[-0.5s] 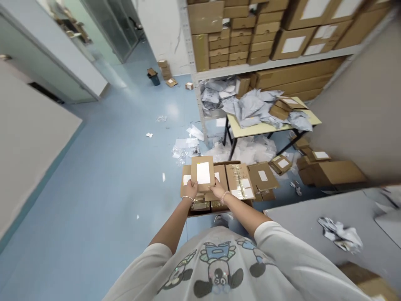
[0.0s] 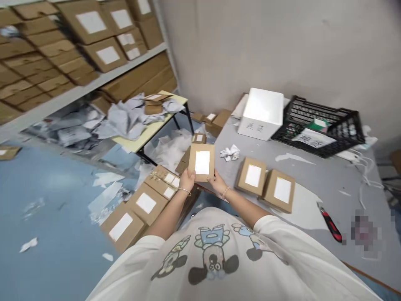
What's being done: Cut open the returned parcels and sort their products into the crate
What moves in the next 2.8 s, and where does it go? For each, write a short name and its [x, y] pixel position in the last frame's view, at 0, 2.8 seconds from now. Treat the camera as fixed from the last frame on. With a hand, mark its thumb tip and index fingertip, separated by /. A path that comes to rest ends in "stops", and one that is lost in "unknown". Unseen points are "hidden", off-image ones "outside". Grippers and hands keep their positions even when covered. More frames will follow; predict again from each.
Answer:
small taped cardboard box: [202, 162] [303, 196]
left hand: [194, 172]/[191, 167] [296, 191]/[289, 189]
right hand: [207, 179]/[209, 168] [314, 207]/[311, 200]

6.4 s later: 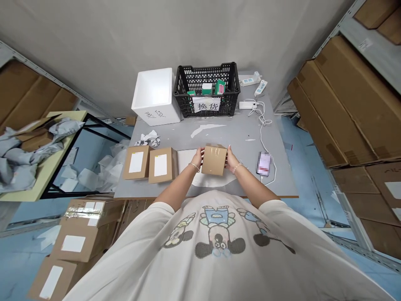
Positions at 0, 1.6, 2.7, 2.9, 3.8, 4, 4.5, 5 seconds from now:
red and black utility knife: hidden hidden hidden hidden [237, 166] [237, 167] [230, 165] [207, 178]
left hand: [201, 147]/[208, 151] [203, 152]/[203, 154] [206, 149]/[209, 154] [203, 149]/[207, 152] [206, 163]/[203, 161] [206, 164]/[203, 162] [206, 165]/[204, 164] [203, 160]/[201, 154]

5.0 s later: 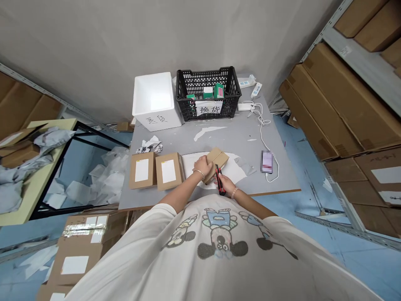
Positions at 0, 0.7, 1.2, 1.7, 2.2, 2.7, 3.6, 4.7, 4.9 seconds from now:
red and black utility knife: [220, 180] [243, 173] [239, 168] [237, 167] [238, 168] [239, 173] [205, 161] stops
left hand: [211, 162]/[208, 156] [216, 175]/[221, 154] [227, 174]/[225, 152] [228, 174]/[225, 153] [228, 174]/[226, 154] [229, 174]/[226, 153] [200, 174]/[204, 170] stops
right hand: [219, 172]/[216, 177] [242, 172]/[242, 172] [236, 166]/[236, 165] [234, 165]/[234, 161] [236, 170]/[233, 164] [239, 176]/[235, 171] [207, 162]/[207, 161] stops

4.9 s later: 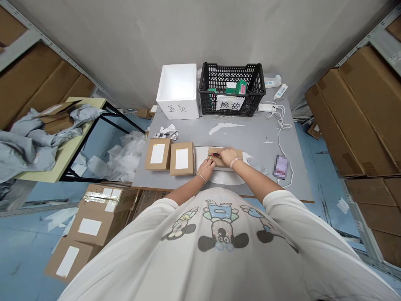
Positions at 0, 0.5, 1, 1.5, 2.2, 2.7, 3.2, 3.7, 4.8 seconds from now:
small taped cardboard box: [225, 159] [224, 159] [225, 158] [225, 158] [225, 159] [230, 162] [232, 165] [224, 157] [224, 157]
red and black utility knife: [217, 155] [223, 155] [238, 157] [253, 158] [244, 172] [243, 150] [262, 165] [259, 167] [256, 165]
left hand: [210, 167]/[215, 165] [210, 168]/[215, 166] [209, 167]/[215, 165] [208, 168]/[215, 165] [223, 161]/[221, 151] [229, 168]/[229, 172] [225, 173]/[235, 154] [231, 168]/[231, 149] [231, 169]/[231, 150]
right hand: [220, 156]/[219, 156] [225, 156]/[224, 157] [240, 158]/[240, 159] [254, 159]/[252, 160] [237, 167]/[234, 168] [234, 146]/[233, 147] [256, 161]/[255, 162] [249, 163]/[249, 166] [246, 167]/[247, 169]

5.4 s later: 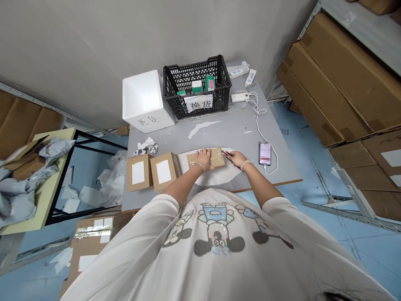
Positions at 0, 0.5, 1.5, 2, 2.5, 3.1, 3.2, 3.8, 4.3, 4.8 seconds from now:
small taped cardboard box: [206, 159] [205, 159] [211, 159] [210, 159] [212, 160] stops
red and black utility knife: [230, 157] [232, 166] [243, 165] [243, 165] [243, 165] [243, 165] [243, 165] [246, 160] stops
left hand: [215, 169]/[211, 150] [216, 169]/[211, 149] [207, 155]/[205, 148] [191, 156]/[201, 158] [200, 167]/[200, 165] [224, 171]/[221, 155] [222, 171]/[222, 157] stops
right hand: [227, 158]/[228, 159] [229, 168]/[231, 170] unknown

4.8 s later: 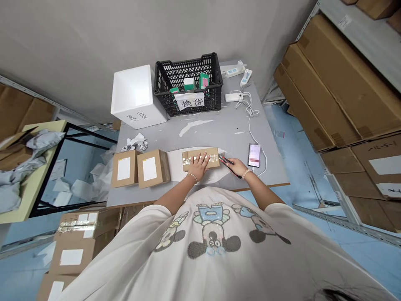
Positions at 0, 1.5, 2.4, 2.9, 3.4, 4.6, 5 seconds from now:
red and black utility knife: [228, 163] hidden [183, 149] [179, 147] hidden [207, 171] [214, 163]
left hand: [209, 168]/[211, 158] [193, 163]/[188, 161] [192, 158]/[192, 148] [192, 158]/[192, 148] [192, 158]/[192, 148] [194, 168]/[205, 152] [201, 171]/[196, 151]

